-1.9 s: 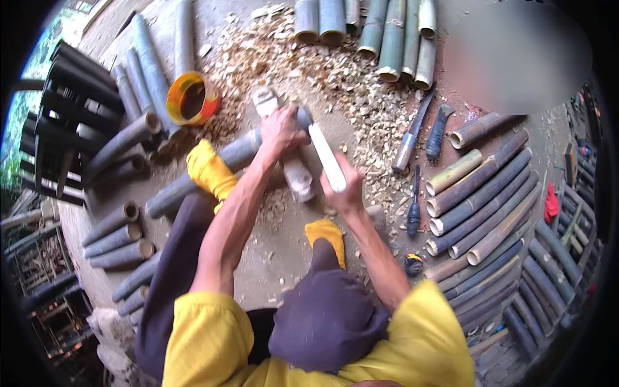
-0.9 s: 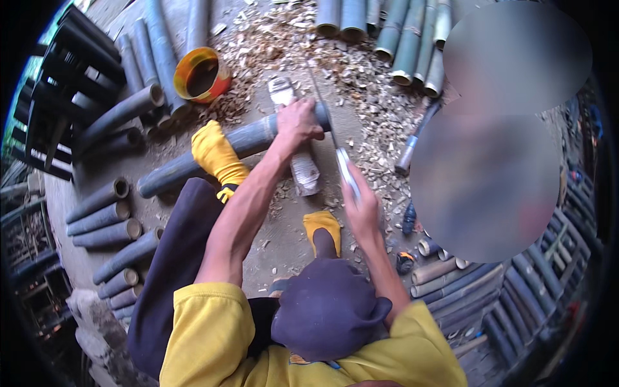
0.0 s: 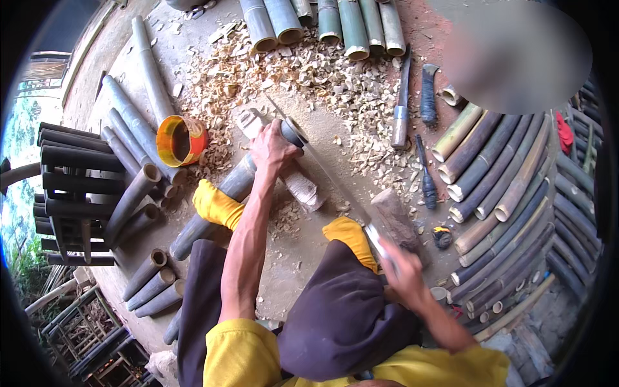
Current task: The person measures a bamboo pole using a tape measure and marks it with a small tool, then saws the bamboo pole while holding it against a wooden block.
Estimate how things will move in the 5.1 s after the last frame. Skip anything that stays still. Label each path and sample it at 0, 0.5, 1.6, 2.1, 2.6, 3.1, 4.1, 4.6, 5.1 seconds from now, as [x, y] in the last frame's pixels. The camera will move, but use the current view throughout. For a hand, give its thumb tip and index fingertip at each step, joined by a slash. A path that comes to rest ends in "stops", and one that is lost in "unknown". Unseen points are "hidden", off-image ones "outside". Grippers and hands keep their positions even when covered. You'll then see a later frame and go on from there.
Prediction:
hand saw with white handle: [350, 201] [348, 200] [321, 142] [329, 146] [325, 144] [323, 147] [478, 152] [494, 148] [494, 148]
blue-grey bamboo pole: [235, 186] [235, 185] [244, 181] [246, 179] [244, 179] [243, 180] [233, 182] [230, 193] [230, 193]
small bamboo ring: hidden hidden hidden hidden hidden hidden [312, 108] [312, 108] [323, 126]
left hand: [300, 149]/[284, 127] [297, 149]/[282, 128] [303, 143]/[289, 124] [308, 145]/[293, 123] [304, 145]/[289, 125] [300, 143]/[285, 124] [290, 152]/[275, 122] [196, 236]/[192, 214] [251, 221]/[247, 213]
right hand: [380, 248]/[379, 229] [380, 250]/[379, 231] [347, 189]/[345, 167] [353, 195]/[349, 174] [351, 196]/[347, 175] [350, 195]/[345, 175] [473, 216]/[484, 201] [444, 171]/[447, 153] [342, 133]/[331, 127]

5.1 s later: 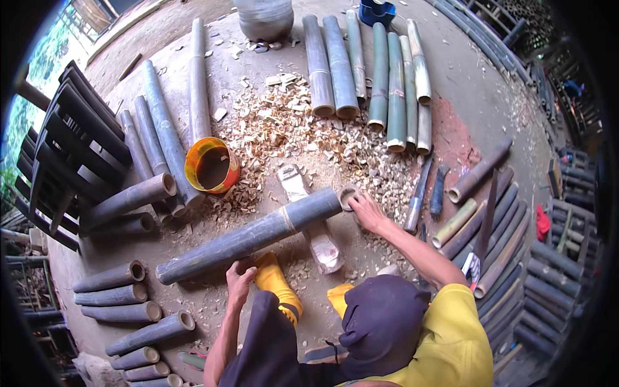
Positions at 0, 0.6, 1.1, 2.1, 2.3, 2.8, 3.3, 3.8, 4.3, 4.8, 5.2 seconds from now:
blue-grey bamboo pole: [251, 238] [251, 238] [237, 254] [353, 58] [360, 63] stops
blue-grey bamboo pole: [128, 200] [128, 200] [128, 200] [128, 200] [128, 200] [128, 200] [122, 200] [159, 241] [240, 229] [280, 217] [281, 216]
small bamboo ring: [349, 199] [323, 4] hidden hidden hidden hidden hidden hidden hidden hidden hidden
left hand: [254, 269]/[251, 260] [245, 262]/[246, 257] [224, 261]/[228, 250] [251, 272]/[247, 263] [249, 271]/[245, 263] [200, 267]/[192, 266] [212, 292]/[193, 290] [211, 295]/[193, 293] [221, 273]/[200, 260] [263, 241]/[257, 212] [271, 240]/[265, 212]
right hand: [359, 209]/[352, 201] [304, 7]/[312, 1] [341, 247]/[318, 214] [359, 91]/[374, 76] [338, 97]/[338, 81] [240, 226]/[228, 221] [173, 187]/[156, 165] [213, 248]/[199, 216] [346, 214]/[314, 198] [412, 262]/[404, 240] [419, 287]/[424, 269]

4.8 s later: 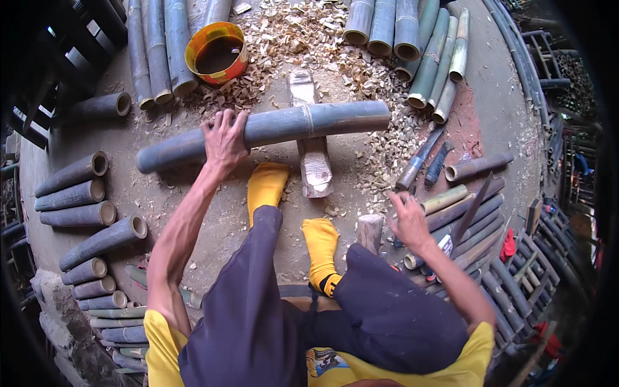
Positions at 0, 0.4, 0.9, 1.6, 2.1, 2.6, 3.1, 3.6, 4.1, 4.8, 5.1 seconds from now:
orange and black tape measure: hidden hidden hidden [305, 162] [275, 174] [297, 164] [292, 145] [399, 117] [390, 111] [391, 110] [384, 103]
left hand: [242, 148]/[246, 114] [251, 149]/[253, 117] [246, 147]/[248, 120] [304, 174]/[305, 166] [263, 172]/[270, 172] [196, 175]/[201, 176] [143, 165]/[145, 167] [147, 154]/[140, 150] [367, 115]/[377, 100] [373, 114]/[373, 106] [369, 109]/[368, 107]
right hand: [393, 217]/[392, 192] [386, 248]/[397, 231] [399, 230]/[411, 216] [292, 182]/[305, 151] [274, 184]/[267, 160] [307, 167]/[296, 152] [303, 156]/[281, 135] [399, 124]/[400, 105] [391, 116]/[395, 100] [434, 164]/[446, 158] [431, 161]/[446, 156]

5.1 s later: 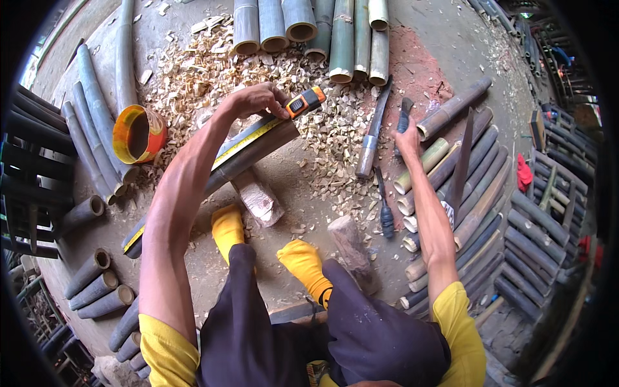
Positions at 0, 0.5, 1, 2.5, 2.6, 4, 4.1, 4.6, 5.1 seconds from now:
blue-grey bamboo pole: [215, 172] [214, 173] [213, 175] [211, 172] [212, 171] [210, 178] [210, 178] [213, 182] [194, 174]
orange and black tape measure: [305, 102] [305, 102] [309, 103] [312, 101] [312, 101] [319, 216] [323, 225] [354, 253] [394, 280]
short knife with dark wrapped handle: [403, 124] [333, 186] [307, 164] [309, 155] [309, 155] [395, 145] stops
left hand: [289, 118]/[291, 113] [286, 117]/[288, 112] [290, 117]/[295, 115] [292, 117]/[295, 113] [293, 117]/[295, 113] [301, 212]/[295, 215] [294, 223]/[284, 226] [260, 199]/[258, 162] [248, 156]/[240, 117]
right hand: [395, 130]/[411, 117] [327, 190]/[329, 177] [308, 175]/[308, 152] [309, 168]/[308, 150] [310, 168]/[308, 150] [318, 228]/[312, 198] [320, 234]/[320, 209] [339, 259]/[349, 245] [388, 283]/[395, 274]

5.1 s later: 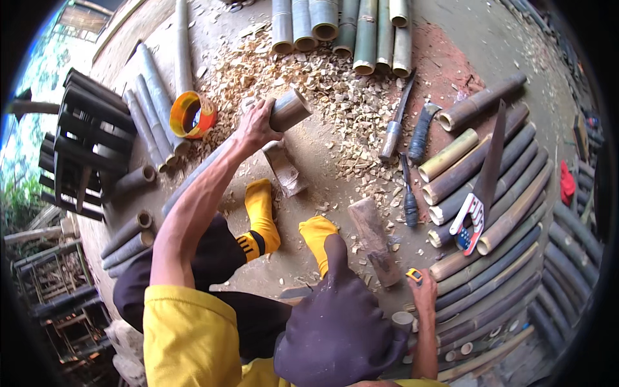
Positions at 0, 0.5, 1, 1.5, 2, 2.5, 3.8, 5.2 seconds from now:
hand saw with white handle: [486, 182] [484, 179] [500, 177] [337, 162] [308, 164] [317, 189] [327, 206] [341, 211]
blue-grey bamboo pole: [232, 150] [218, 171] [217, 169] [227, 166] stops
left hand: [279, 136]/[272, 102] [286, 144]/[273, 113] [290, 139]/[277, 113] [290, 141]/[279, 113] [282, 116]/[279, 112] [284, 117]/[280, 113] [285, 141]/[278, 123] [288, 138]/[281, 120]
right hand: [410, 281]/[419, 273] [456, 247]/[470, 230] [484, 227]/[497, 225] [351, 237]/[364, 207] [329, 233]/[334, 202] [337, 260]/[344, 235] [352, 272]/[356, 255] [362, 271]/[365, 255]

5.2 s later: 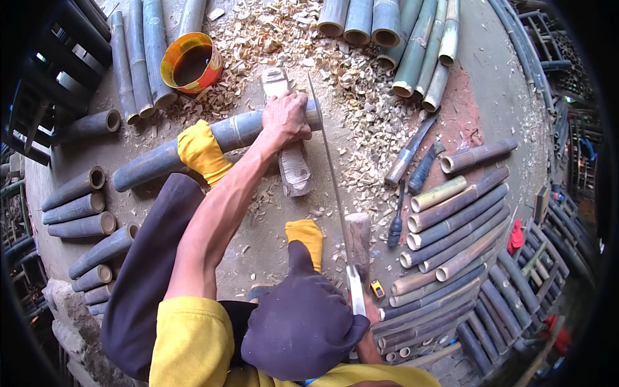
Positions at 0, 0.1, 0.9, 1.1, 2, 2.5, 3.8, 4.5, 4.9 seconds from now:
hand saw with white handle: [343, 223] [341, 186] [343, 236] [327, 133] [333, 186] [328, 176] [341, 228] [333, 171] [340, 235]
right hand: [353, 282]/[358, 269] [346, 252]/[352, 239] [347, 273]/[354, 260] [334, 207]/[342, 187] [345, 246]/[351, 231] [337, 235]/[347, 213] [348, 282]/[359, 266] [340, 235]/[350, 219] [348, 268]/[353, 249]

